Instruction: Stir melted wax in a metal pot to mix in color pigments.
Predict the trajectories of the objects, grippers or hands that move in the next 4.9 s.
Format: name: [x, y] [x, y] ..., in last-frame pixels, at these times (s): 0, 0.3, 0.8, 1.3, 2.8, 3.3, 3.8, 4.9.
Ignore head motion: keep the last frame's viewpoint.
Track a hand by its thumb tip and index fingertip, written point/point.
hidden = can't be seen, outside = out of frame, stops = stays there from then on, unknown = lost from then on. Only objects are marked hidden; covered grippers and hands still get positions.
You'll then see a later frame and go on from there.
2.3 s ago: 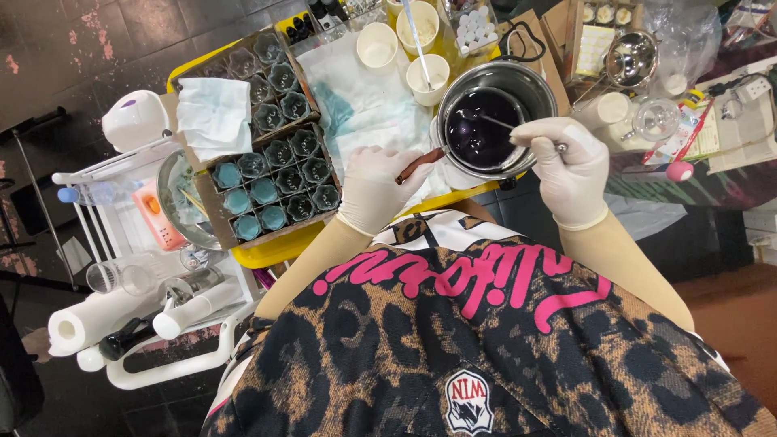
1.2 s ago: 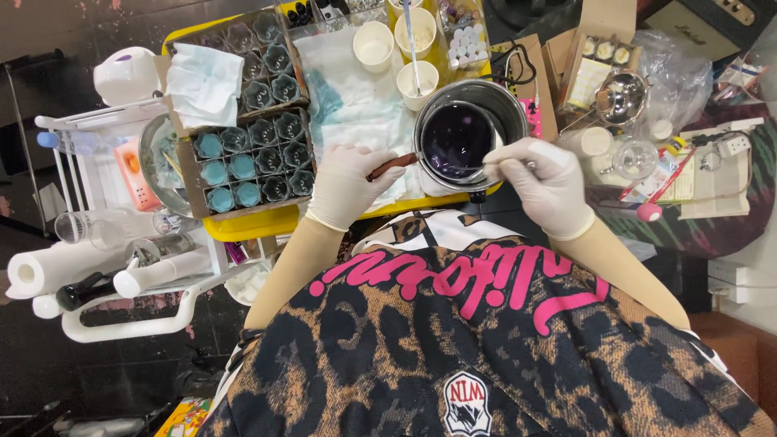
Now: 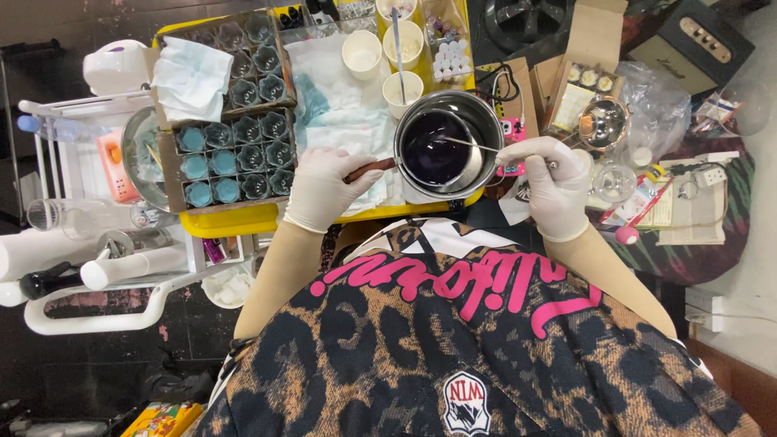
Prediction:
thin metal stirring spoon: [492, 149] [495, 169] [505, 141] [490, 143] [486, 152] [501, 169] [470, 131] [483, 157]
right hand: [526, 152]/[510, 152] [515, 162]/[502, 159] [530, 138]/[516, 139] [524, 145]/[509, 141] [536, 140]/[519, 140] [521, 151]/[508, 153] [479, 136]/[471, 137] [500, 140]/[487, 140]

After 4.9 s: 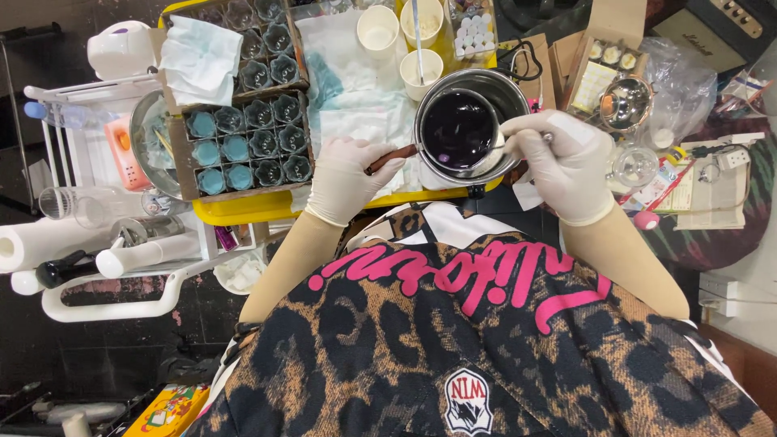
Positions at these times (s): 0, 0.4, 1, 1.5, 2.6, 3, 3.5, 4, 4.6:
thin metal stirring spoon: [507, 143] [473, 120] [460, 139] [486, 137] [476, 127] [478, 146] [517, 112] [508, 113] [516, 125]
right hand: [526, 126]/[512, 125] [476, 123]/[465, 120] [461, 141]/[448, 139] [493, 122]/[481, 127] [482, 125]/[474, 124] [478, 146]/[464, 148] [561, 91]/[542, 93] [575, 88]/[554, 89] [555, 96]/[539, 98]

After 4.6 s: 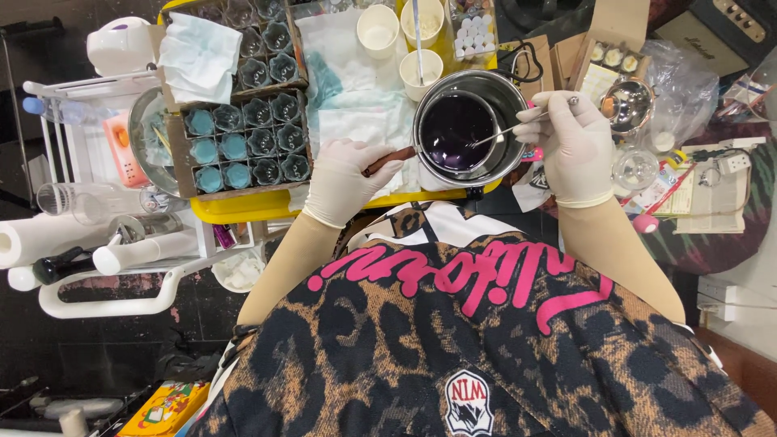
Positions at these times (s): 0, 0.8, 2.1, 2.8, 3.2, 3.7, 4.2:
thin metal stirring spoon: [520, 125] [529, 112] [470, 151] [476, 150] [500, 127] [487, 125] [470, 147]
right hand: [559, 97]/[543, 98] [570, 101]/[552, 102] [476, 149]/[466, 147] [476, 144]/[466, 149] [508, 118]/[499, 117] [488, 128]/[476, 130] [487, 144]/[475, 148]

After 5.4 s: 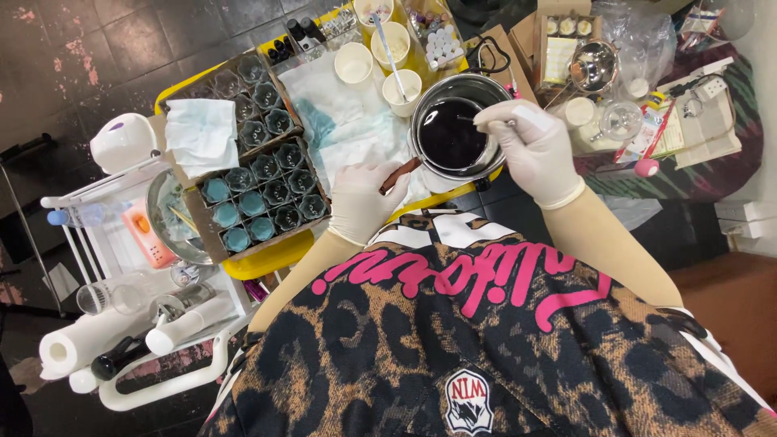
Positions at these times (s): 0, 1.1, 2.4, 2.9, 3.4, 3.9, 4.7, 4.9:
thin metal stirring spoon: [482, 120] [500, 125] [509, 107] [508, 137] [520, 117] [505, 142] [491, 151] [477, 133]
right hand: [491, 124]/[483, 123] [501, 114]/[490, 116] [547, 92]/[525, 101] [552, 111]/[533, 118] [563, 111]/[547, 113] [550, 114]/[531, 121] [513, 135]/[501, 141] [494, 129]/[481, 131]

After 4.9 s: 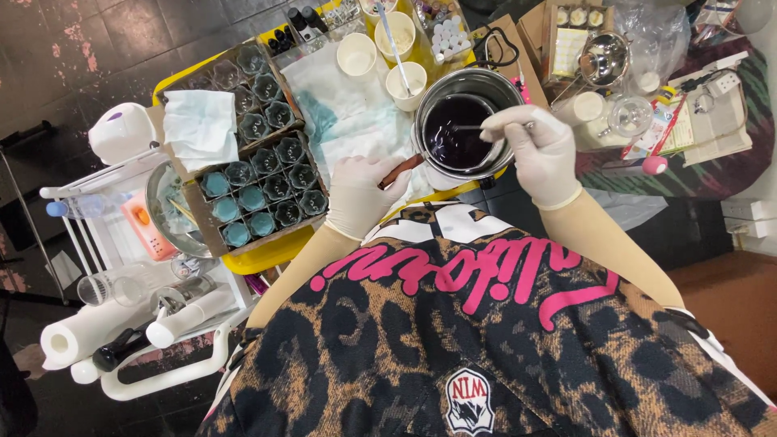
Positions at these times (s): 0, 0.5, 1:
thin metal stirring spoon: [488, 127] [495, 149] [505, 144]
right hand: [506, 124]/[493, 126] [514, 136]/[503, 141] [518, 134]/[510, 137]

